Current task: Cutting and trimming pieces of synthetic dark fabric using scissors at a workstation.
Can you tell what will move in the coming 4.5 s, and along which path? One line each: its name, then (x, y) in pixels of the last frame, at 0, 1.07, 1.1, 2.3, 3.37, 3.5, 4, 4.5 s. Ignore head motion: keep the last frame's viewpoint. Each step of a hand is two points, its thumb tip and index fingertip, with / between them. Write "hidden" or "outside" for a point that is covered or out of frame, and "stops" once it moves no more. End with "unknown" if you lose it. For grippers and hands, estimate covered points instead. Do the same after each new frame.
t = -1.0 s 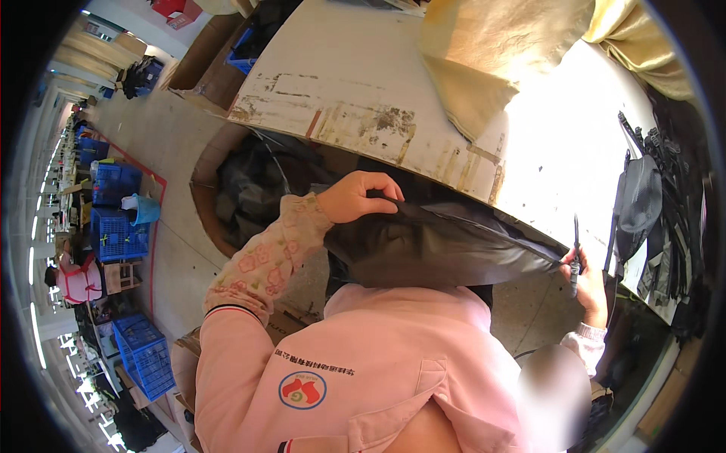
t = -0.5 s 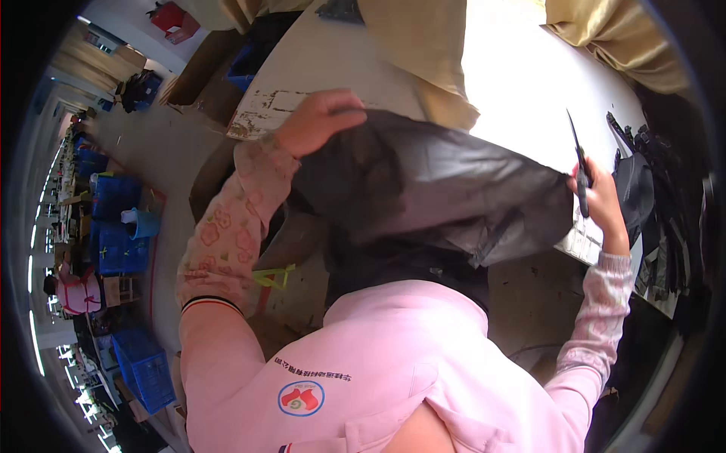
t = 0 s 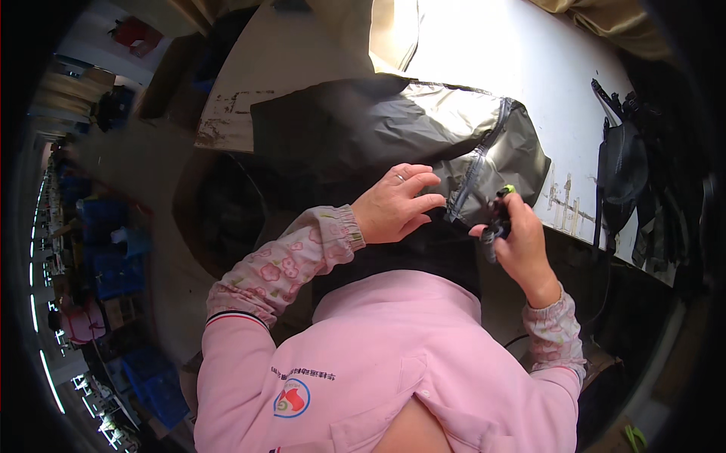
black scissors: (498, 221) (519, 216) (519, 219) (492, 220) (527, 203) (536, 201) (548, 221) (552, 188)
dark synthetic fabric piece: (391, 147) (393, 158) (393, 158) (378, 162) (386, 172) (389, 173) (397, 184) (197, 206)
left hand: (426, 217)/(441, 203) (460, 209)/(464, 199) (461, 208)/(464, 199) (461, 225)/(464, 207) (345, 206)/(344, 184) (357, 197)/(357, 184) (316, 170)/(311, 163) (136, 196)/(140, 182)
right hand: (483, 223)/(502, 205) (518, 240)/(542, 220) (523, 239)/(544, 222) (497, 235)/(502, 220) (521, 221)/(524, 212) (528, 218)/(533, 213) (530, 226)/(543, 220) (535, 204)/(553, 197)

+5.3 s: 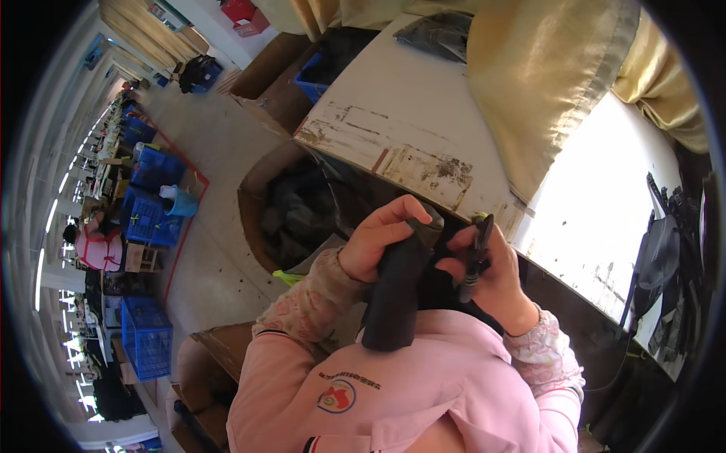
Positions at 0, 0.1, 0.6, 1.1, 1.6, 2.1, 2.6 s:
black scissors: (478, 251) (467, 250) (508, 225) (508, 260) (508, 266) (522, 271) (685, 239)
dark synthetic fabric piece: (395, 277) (410, 283) (412, 298) (419, 299) (424, 301) (426, 296) (241, 179)
left hand: (411, 228)/(422, 217) (422, 232)/(434, 223) (447, 269)/(458, 251) (458, 262)/(463, 250) (464, 264)/(468, 254) (459, 257)/(464, 247) (158, 128)/(151, 123)
right hand: (442, 268)/(465, 242) (438, 260)/(460, 239) (469, 272)/(478, 250) (498, 298)/(530, 260) (498, 299)/(529, 265) (507, 292)/(540, 275) (677, 246)/(689, 259)

